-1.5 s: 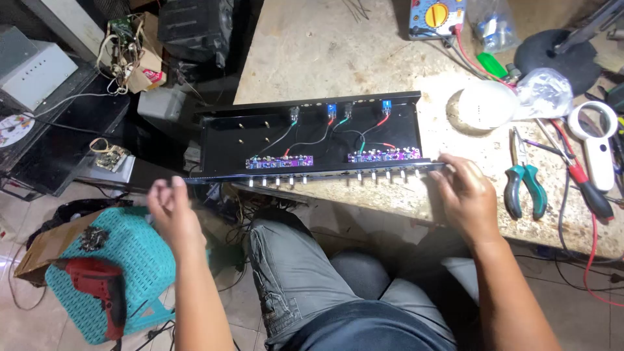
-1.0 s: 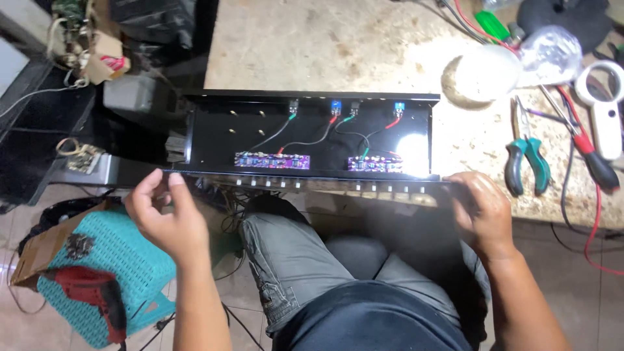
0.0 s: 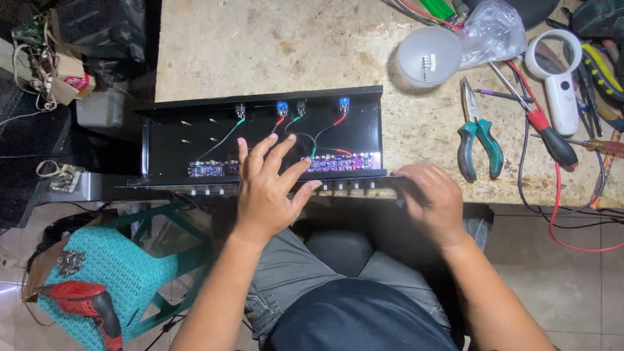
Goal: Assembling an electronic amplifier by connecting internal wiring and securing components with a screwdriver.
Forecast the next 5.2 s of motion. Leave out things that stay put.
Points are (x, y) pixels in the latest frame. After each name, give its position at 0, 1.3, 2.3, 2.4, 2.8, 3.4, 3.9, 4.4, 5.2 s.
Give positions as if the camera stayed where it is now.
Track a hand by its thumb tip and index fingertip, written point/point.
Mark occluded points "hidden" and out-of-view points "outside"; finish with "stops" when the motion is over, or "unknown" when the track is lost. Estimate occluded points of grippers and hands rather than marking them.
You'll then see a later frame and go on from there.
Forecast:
white magnifying glass: (558, 78) (558, 78) (558, 78) (558, 78) (564, 83) (565, 81) (581, 93) (467, 137) (449, 139)
left hand: (320, 182)/(308, 164) (314, 196)/(309, 175) (310, 187)/(305, 165) (286, 179)/(276, 160) (132, 190)/(110, 184) (151, 181)/(133, 185) (148, 183)/(134, 184) (180, 164)/(174, 163) (232, 152)/(235, 153)
right hand: (396, 180)/(395, 174) (401, 186)/(395, 185) (408, 188)/(419, 156) (467, 151)/(479, 135) (554, 106)/(580, 97) (548, 101)/(580, 95) (567, 119)/(581, 121) (452, 161)/(476, 150) (440, 160)/(468, 145)

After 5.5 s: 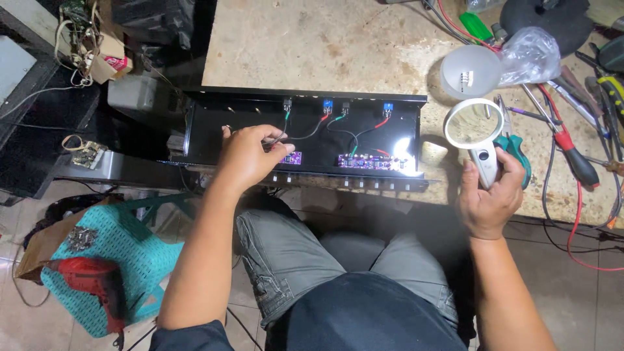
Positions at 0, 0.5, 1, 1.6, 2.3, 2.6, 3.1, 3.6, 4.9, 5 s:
white magnifying glass: (481, 146) (475, 145) (458, 142) (455, 147) stops
left hand: (292, 148)/(286, 141) (293, 130)/(276, 116) (305, 139)/(297, 119) (272, 143)/(279, 140) (278, 140)/(283, 144) (281, 139)/(283, 145) (282, 136)/(286, 137) (287, 146)/(285, 135) (273, 146)/(284, 140) (277, 149)/(285, 140)
right hand: (472, 164)/(501, 151) (468, 163)/(496, 151) (456, 157)/(478, 146) (358, 150)/(349, 138) (309, 151)/(309, 144) (301, 125)/(305, 117) (300, 122)/(309, 124) (295, 121)/(302, 120) (298, 121)/(300, 118) (300, 120)/(300, 118)

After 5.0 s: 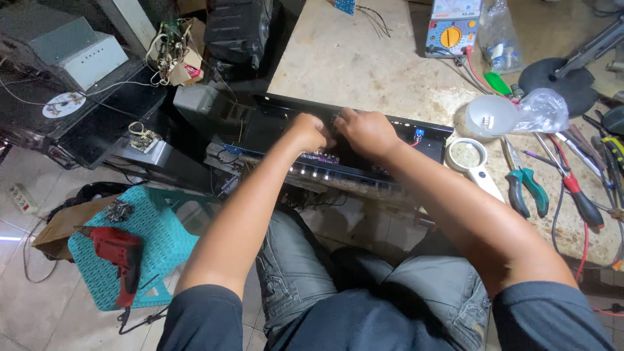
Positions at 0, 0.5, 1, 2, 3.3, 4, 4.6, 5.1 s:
left hand: (322, 150)/(330, 144) (333, 148)/(332, 142) (334, 149)/(334, 143) (329, 143)/(330, 142) (355, 133)/(345, 130) (383, 141)/(369, 139) (371, 156)/(363, 140) (374, 149)/(368, 142)
right hand: (346, 129)/(345, 128) (425, 126)/(425, 122) (399, 140)/(394, 138) (410, 142)/(408, 140) (406, 156)/(410, 148) (402, 143)/(407, 139) (391, 156)/(389, 148) (397, 152)/(394, 145)

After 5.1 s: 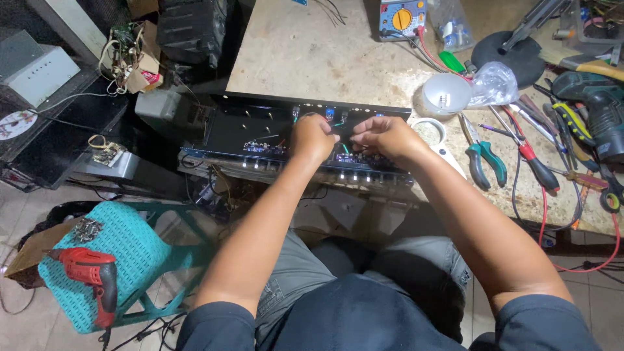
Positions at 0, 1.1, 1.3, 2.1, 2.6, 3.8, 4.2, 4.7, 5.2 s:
left hand: (336, 138)/(330, 131) (348, 132)/(331, 123) (345, 135)/(334, 127) (331, 132)/(325, 127) (337, 138)/(323, 129) (353, 139)/(350, 130) (357, 133)/(357, 133) (358, 136)/(356, 136) (352, 134)/(356, 135)
right hand: (358, 139)/(355, 132) (356, 136)/(359, 123) (362, 134)/(363, 125) (360, 137)/(359, 131) (359, 134)/(353, 131) (370, 135)/(375, 124) (370, 137)/(369, 130) (365, 151)/(357, 148) (354, 153)/(351, 149)

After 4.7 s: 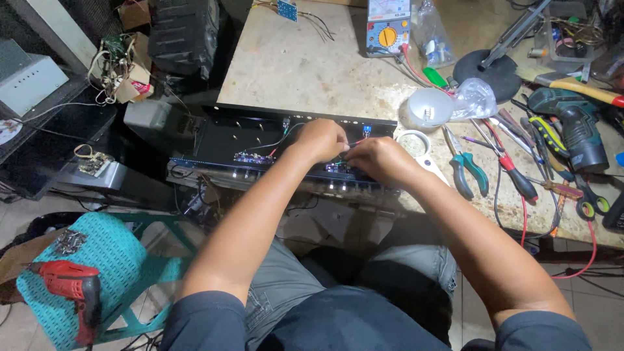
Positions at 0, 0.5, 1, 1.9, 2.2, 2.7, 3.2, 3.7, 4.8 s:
left hand: (346, 147)/(345, 147) (341, 146)/(345, 146) (343, 147)/(344, 145) (335, 137)/(336, 137) (337, 143)/(332, 137) (340, 141)/(333, 131) (334, 141)/(332, 136) (260, 137)/(261, 140) (276, 141)/(280, 142)
right hand: (353, 162)/(345, 159) (343, 164)/(340, 160) (351, 154)/(350, 148) (350, 165)/(350, 159) (349, 166)/(348, 157) (352, 166)/(351, 158) (366, 148)/(366, 138) (417, 179)/(419, 174) (421, 176)/(423, 172)

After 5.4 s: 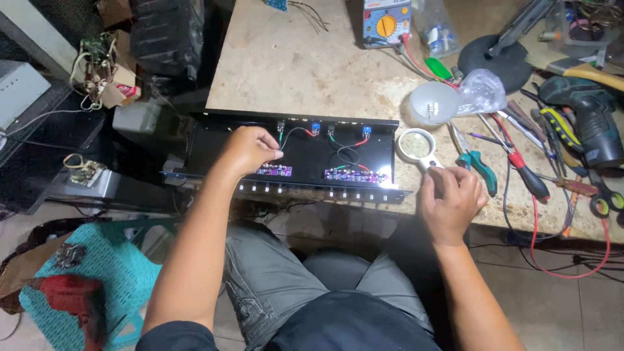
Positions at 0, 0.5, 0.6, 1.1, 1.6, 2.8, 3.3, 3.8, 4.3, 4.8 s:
white magnifying glass: (427, 161) (448, 153) (453, 158) stops
small blue circuit board with wires: (277, 4) (277, 4) (277, 4) (277, 4) (277, 4) (277, 4) outside (244, 12) (210, 77) (233, 150)
left hand: (278, 157)/(277, 150) (277, 167)/(267, 160) (286, 188)/(268, 165) (266, 202)/(233, 182) (149, 192)/(136, 187) (264, 26)/(257, 26) outside/(282, 10) (244, 12)/(246, 6) (197, 89)/(217, 77) (230, 173)/(251, 141)
right hand: (430, 177)/(433, 170) (443, 172)/(447, 168) (430, 177)/(434, 174) (423, 180)/(426, 179) (421, 179)/(425, 179) (455, 197)/(442, 187) (429, 235)/(429, 213) (443, 194)/(437, 187) (449, 187)/(453, 181) (296, 153)/(287, 144)

